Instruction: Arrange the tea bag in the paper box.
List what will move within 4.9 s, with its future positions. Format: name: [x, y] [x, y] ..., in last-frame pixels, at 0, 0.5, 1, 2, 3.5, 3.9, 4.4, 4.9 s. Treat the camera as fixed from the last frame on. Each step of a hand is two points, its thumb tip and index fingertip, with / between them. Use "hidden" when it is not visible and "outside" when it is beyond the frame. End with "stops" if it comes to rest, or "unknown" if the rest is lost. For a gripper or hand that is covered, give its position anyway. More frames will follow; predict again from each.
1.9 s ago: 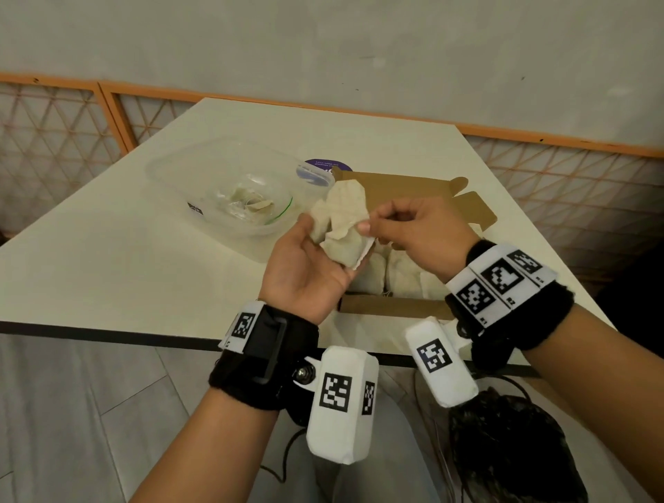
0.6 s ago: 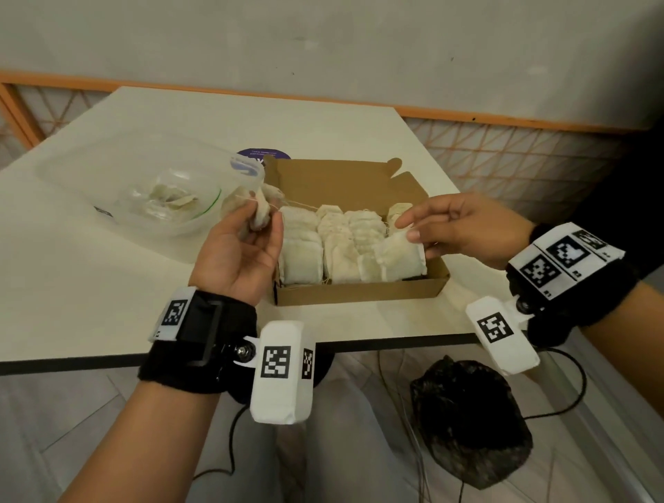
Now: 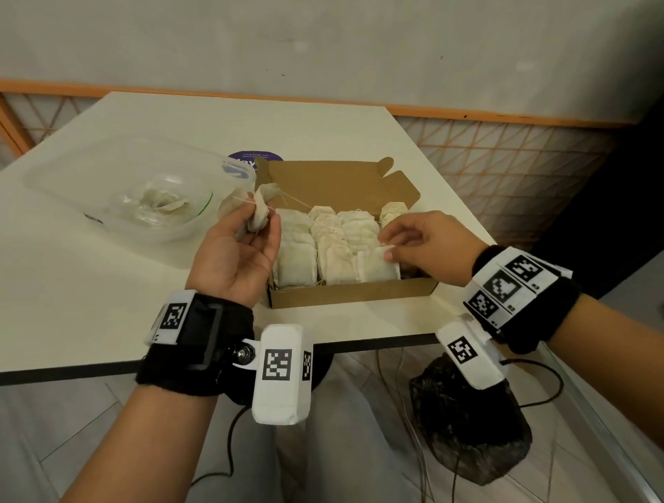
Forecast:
cream tea bag: [261, 205] [264, 207] [265, 207] [288, 189] [337, 263] stops
cream tea bag: [237, 205] [239, 205] [239, 205] [346, 228] [416, 254] [407, 256] stops
left hand: [255, 203]/[258, 200] [258, 201]/[261, 198] [261, 201]/[264, 198] [290, 190]/[304, 193] [281, 255]/[276, 211] [277, 240]/[265, 211] [149, 127]/[157, 128] [160, 205]/[168, 201]
right hand: [385, 252]/[380, 242] [360, 282]/[363, 285] [361, 284]/[364, 293] [349, 213]/[351, 204] [413, 240]/[410, 237] [403, 230]/[399, 215] unknown

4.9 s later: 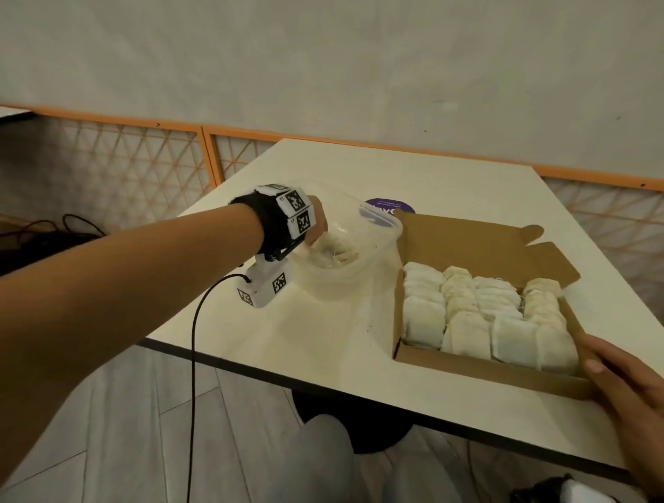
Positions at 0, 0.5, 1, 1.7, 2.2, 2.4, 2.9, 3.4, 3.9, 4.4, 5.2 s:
clear plastic zip bag: [334, 249] [334, 249] [334, 249] [334, 249] [334, 249] [327, 253] [342, 185] [350, 178] [355, 182] [351, 188] [318, 222]
bunch of tea bags: [335, 249] [338, 252] [340, 254] [377, 204] [396, 211] [395, 215] [364, 197] [366, 180] [374, 174] [366, 175] [428, 198]
left hand: [310, 240]/[315, 237] [354, 261]/[332, 251] [354, 254]/[340, 253] [374, 203]/[375, 207] [326, 231]/[307, 222] [324, 252]/[311, 243] [336, 213]/[338, 204] [332, 220]/[356, 192] [342, 226]/[362, 200] [342, 213]/[357, 202] [303, 178]/[277, 176]
right hand: [597, 374]/[592, 356] [587, 357]/[581, 332] [587, 358]/[583, 335] [344, 226]/[361, 161] [411, 218]/[401, 216] [369, 196]/[375, 216] [351, 210]/[347, 198] [354, 201]/[378, 201] [359, 187]/[380, 200] [359, 199]/[358, 186] [423, 210]/[414, 199]

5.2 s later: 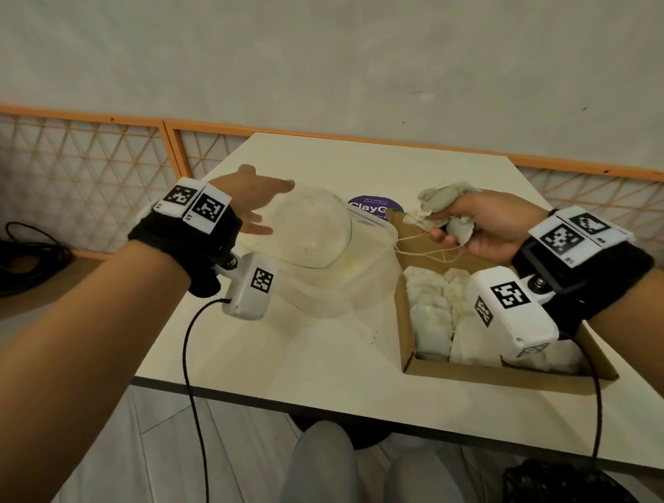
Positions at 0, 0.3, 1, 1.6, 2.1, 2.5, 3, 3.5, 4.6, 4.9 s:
clear plastic zip bag: [309, 228] [302, 241] stops
bunch of tea bags: [444, 208] [486, 269] [396, 289] [369, 306] [370, 313] [368, 317] [373, 320] [377, 322] [366, 318] [360, 315]
cream tea bag: hidden hidden hidden hidden [390, 279] [454, 273] [612, 354] [573, 350] hidden hidden
white tea bag: hidden hidden hidden hidden hidden hidden hidden hidden [396, 340] [426, 288]
left hand: [292, 183]/[261, 179] [327, 195]/[334, 191] [401, 239]/[423, 251] [375, 296]/[372, 280] [375, 292]/[386, 288] [373, 298]/[381, 292] [373, 295]/[389, 303] [377, 299]/[399, 302] [344, 286]/[378, 286] [335, 285]/[363, 283]
right hand: [425, 214]/[417, 203] [468, 269]/[456, 264] [396, 308]/[381, 262] [379, 290]/[383, 267] [394, 278]/[392, 269] [450, 259]/[449, 257] [602, 330]/[589, 328] [514, 291]/[512, 268] [409, 325]/[401, 319] [441, 271]/[446, 265]

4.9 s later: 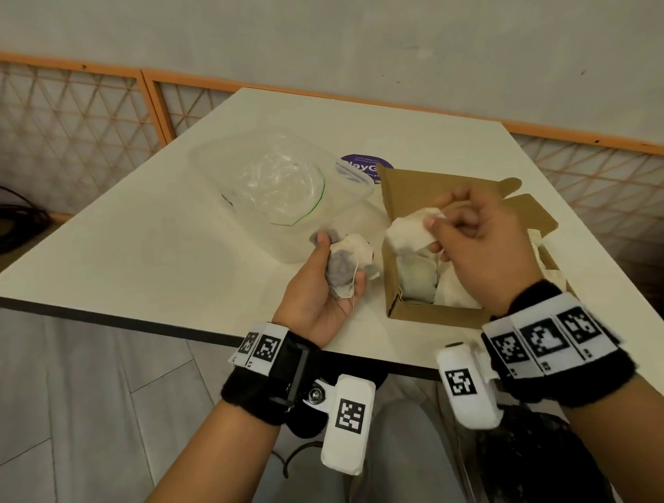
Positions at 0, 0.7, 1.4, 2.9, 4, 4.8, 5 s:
bunch of tea bags: [348, 263] [340, 270] [344, 268] [337, 266] [439, 237] [413, 221] [412, 218]
tea bag with dark leaves: [342, 265] [367, 250] [583, 297] [549, 295] hidden hidden hidden
white tea bag: hidden hidden hidden hidden hidden [530, 273] [518, 283]
left hand: [323, 233]/[351, 233] [326, 231]/[353, 237] [324, 231]/[351, 240] [324, 231]/[344, 237] [439, 211]/[465, 218] [412, 202]/[431, 204] [412, 199]/[430, 202]
right hand: [429, 215]/[434, 206] [387, 239]/[391, 226] [574, 280]/[562, 275] [577, 277]/[560, 271] [461, 217]/[478, 238] [522, 275]/[530, 271] [519, 284]/[524, 269]

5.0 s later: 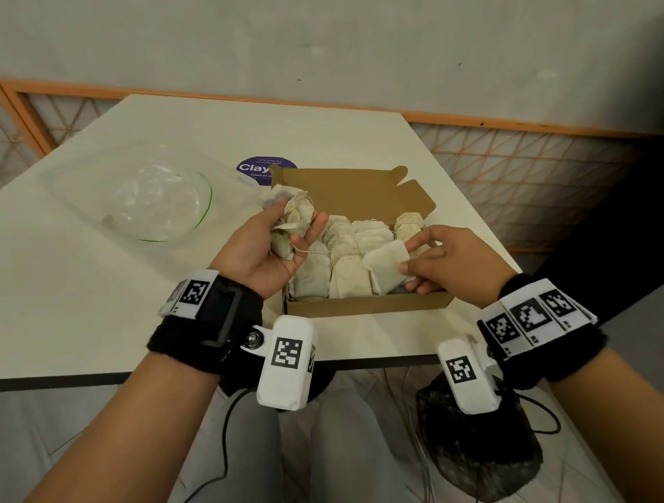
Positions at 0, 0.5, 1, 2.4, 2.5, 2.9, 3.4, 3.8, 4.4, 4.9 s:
bunch of tea bags: [292, 218] [330, 189] [316, 203] [244, 259] [246, 260] [245, 261] [247, 254] [298, 208] [329, 215] hidden
white tea bag: hidden hidden hidden [327, 266] [323, 272] [310, 275] [314, 262] stops
tea bag with dark leaves: hidden hidden hidden hidden hidden hidden hidden [298, 185] [324, 191] [325, 194]
left hand: [290, 199]/[305, 200] [329, 167]/[344, 168] [315, 181]/[333, 182] [241, 235]/[255, 233] [243, 233]/[257, 234] [245, 233]/[256, 235] [250, 224]/[261, 226] [303, 187]/[314, 190] [333, 197]/[350, 198] [329, 195]/[346, 198]
right hand: [399, 266]/[403, 251] [385, 253]/[390, 253] [370, 230]/[377, 229] [333, 248]/[327, 240] [324, 257]/[317, 252] [303, 249]/[295, 242] [401, 292]/[392, 298] [381, 279]/[372, 270] [327, 234]/[330, 209] [358, 208]/[352, 199]

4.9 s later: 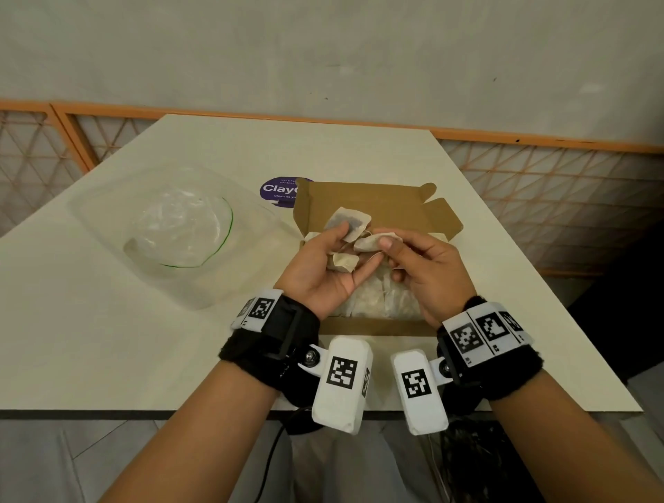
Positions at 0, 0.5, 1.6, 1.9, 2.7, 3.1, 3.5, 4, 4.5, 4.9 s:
tea bag with dark leaves: [348, 223] [348, 222] [347, 207] [377, 218] [408, 254] [389, 239] [389, 252] [405, 253] [370, 290] [367, 295]
cream tea bag: [375, 243] [391, 232] [394, 226] [414, 213] [417, 223] [445, 228] [448, 245] [418, 219] [379, 259] hidden
left hand: [351, 224]/[370, 228] [359, 223]/[363, 230] [364, 212]/[359, 218] [360, 219]/[367, 223] [404, 242]/[404, 234] [380, 229]/[388, 214] [386, 231]/[392, 226] [402, 234]/[399, 225] [365, 280]/[365, 258] [355, 284]/[354, 278]
right hand: [382, 240]/[376, 230] [404, 222]/[405, 227] [404, 216]/[408, 232] [421, 202]/[433, 218] [415, 226]/[422, 231] [438, 232]/[429, 211] [448, 238]/[437, 230] [410, 214]/[400, 177] [374, 279]/[369, 249] [383, 275]/[384, 261]

